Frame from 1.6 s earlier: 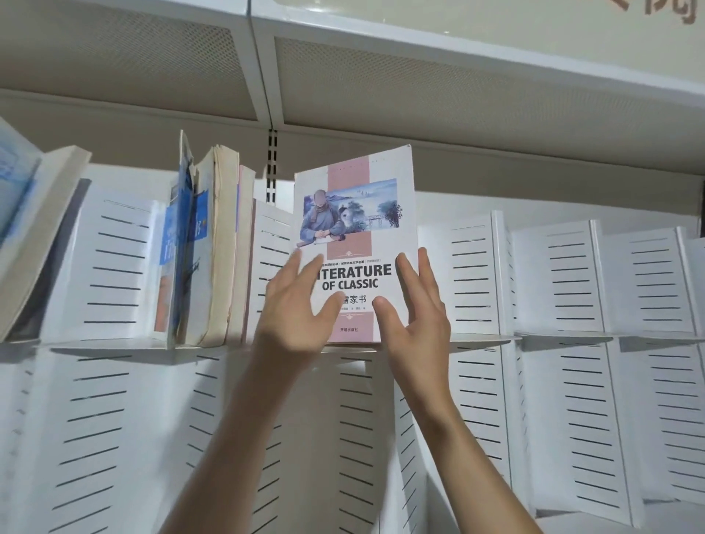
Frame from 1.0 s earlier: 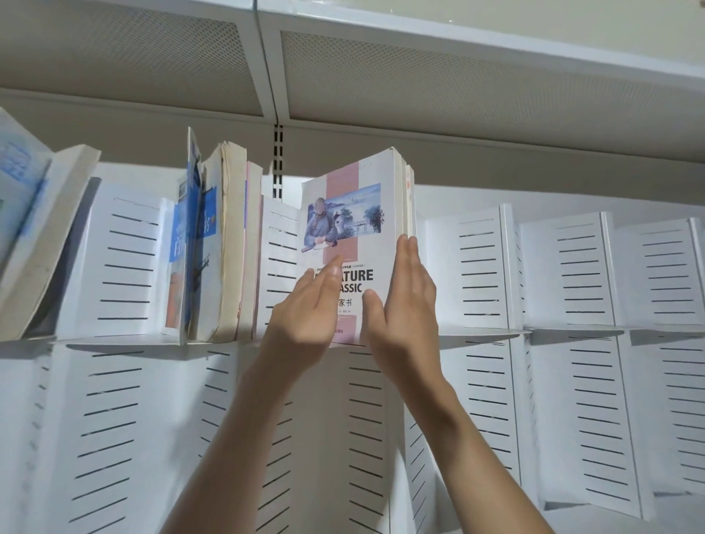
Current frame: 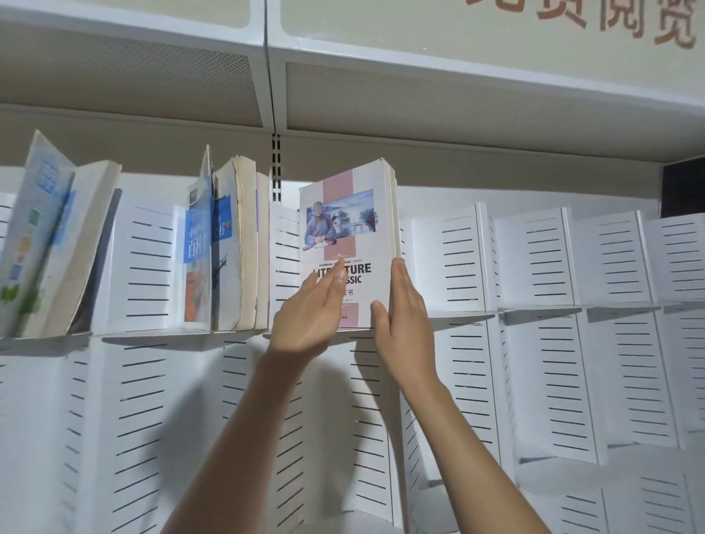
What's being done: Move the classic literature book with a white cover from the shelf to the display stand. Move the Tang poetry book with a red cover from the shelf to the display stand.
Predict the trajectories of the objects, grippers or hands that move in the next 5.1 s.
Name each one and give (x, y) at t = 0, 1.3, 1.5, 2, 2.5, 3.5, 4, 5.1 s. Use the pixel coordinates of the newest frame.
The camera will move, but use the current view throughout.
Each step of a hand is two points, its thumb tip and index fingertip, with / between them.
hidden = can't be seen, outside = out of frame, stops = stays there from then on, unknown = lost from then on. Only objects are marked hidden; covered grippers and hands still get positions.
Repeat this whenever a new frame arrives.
white classic literature book: (348, 247) outside outside hidden hidden hidden hidden hidden

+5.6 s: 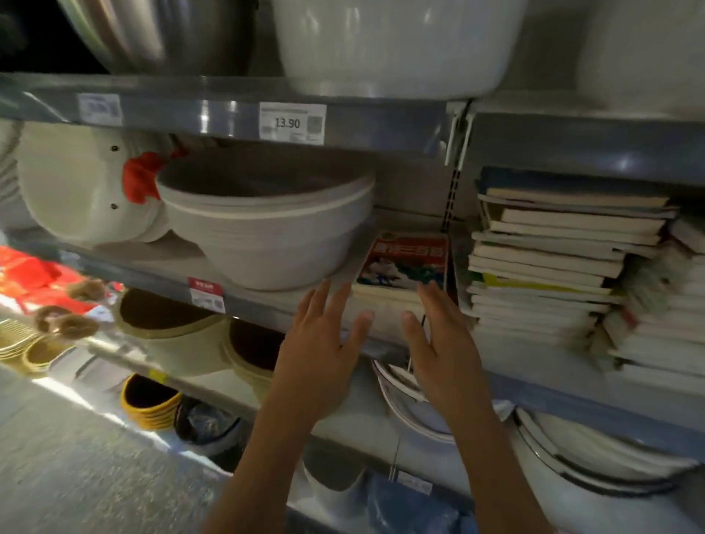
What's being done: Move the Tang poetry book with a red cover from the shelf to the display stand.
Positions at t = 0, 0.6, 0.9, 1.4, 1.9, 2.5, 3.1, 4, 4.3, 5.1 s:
red Tang poetry book: (404, 265) (404, 265) (402, 260) (397, 269) (382, 292) (379, 297) (364, 307) outside hidden hidden
left hand: (370, 314)/(350, 277) (381, 281)/(364, 256) (384, 279)/(369, 261) (378, 292)/(377, 282) (352, 310)/(346, 291) (346, 304)/(347, 286) (328, 354)/(309, 295) outside unknown
right hand: (406, 310)/(417, 281) (410, 300)/(438, 276) (415, 292)/(444, 274) (405, 292)/(438, 274) (392, 323)/(426, 297) (403, 319)/(420, 309) (379, 367)/(425, 341) unknown

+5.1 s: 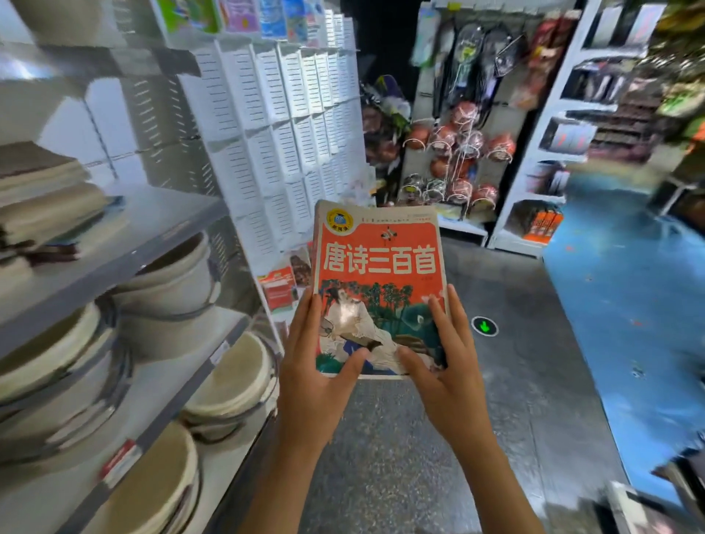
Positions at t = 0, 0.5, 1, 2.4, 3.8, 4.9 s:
red Tang poetry book: (379, 290) (428, 209) (440, 158) (394, 92) (340, 31) (319, 22)
left hand: (365, 346)/(319, 289) (417, 241)/(392, 207) (432, 181)/(412, 158) (396, 102)/(383, 91) (346, 45)/(339, 34) (322, 45)/(318, 39)
right hand: (399, 351)/(428, 293) (433, 248)/(454, 215) (445, 183)/(457, 160) (400, 103)/(403, 90) (350, 45)/(351, 31) (329, 40)/(333, 28)

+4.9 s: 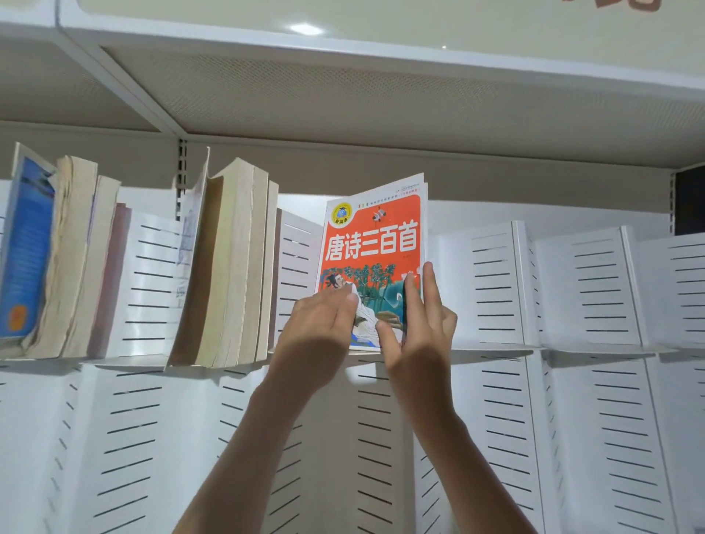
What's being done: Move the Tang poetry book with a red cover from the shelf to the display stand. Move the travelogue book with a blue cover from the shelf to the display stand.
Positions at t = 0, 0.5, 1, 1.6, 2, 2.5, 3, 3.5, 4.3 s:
left hand: (342, 336)/(345, 316) (351, 284)/(358, 279) (366, 299)/(369, 271) (384, 378)/(353, 327) outside/(293, 481) unknown
right hand: (388, 320)/(411, 278) (391, 312)/(408, 268) (390, 324)/(406, 274) (428, 371)/(433, 322) outside/(386, 454) outside unknown

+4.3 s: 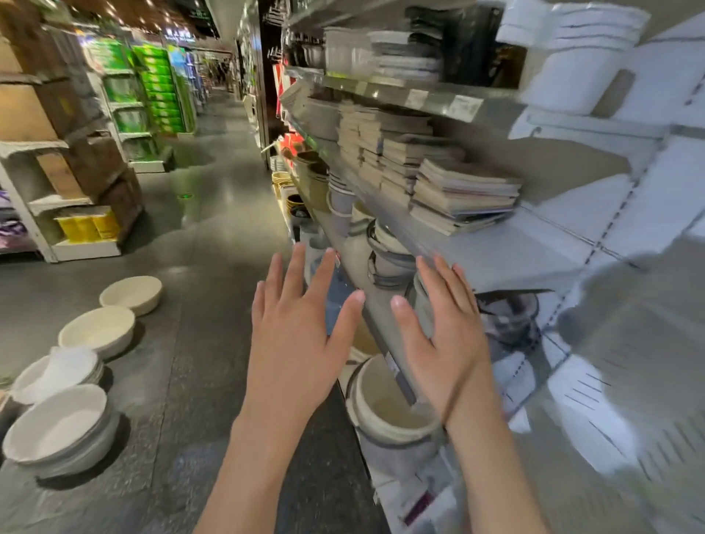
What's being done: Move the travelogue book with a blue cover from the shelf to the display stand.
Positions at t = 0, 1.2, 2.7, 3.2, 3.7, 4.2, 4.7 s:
left hand: (356, 291)/(331, 246) (274, 131)/(269, 125) (299, 108)/(304, 105) (317, 106)/(329, 104) (336, 111)/(348, 99) (343, 119)/(350, 107) (337, 117)/(342, 103)
right hand: (400, 298)/(417, 253) (288, 136)/(301, 128) (300, 106)/(317, 104) (315, 104)/(333, 102) (336, 109)/(349, 100) (344, 114)/(353, 104) (337, 112)/(347, 104)

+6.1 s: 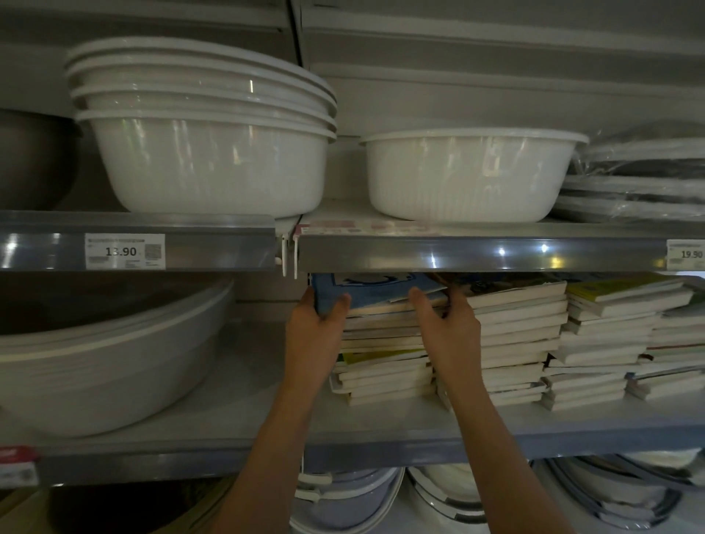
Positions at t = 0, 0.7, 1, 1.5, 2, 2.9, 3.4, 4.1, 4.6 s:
blue travelogue book with swan: (374, 291) (379, 315) (377, 318) (378, 327) (417, 400) hidden hidden hidden hidden
left hand: (343, 292)/(338, 287) (344, 344)/(332, 316) (350, 337)/(339, 312) (356, 362)/(317, 306) (378, 485)/(338, 400) unknown
right hand: (415, 287)/(433, 277) (441, 329)/(450, 318) (435, 339)/(423, 315) (410, 359)/(446, 316) (465, 484)/(510, 409) unknown

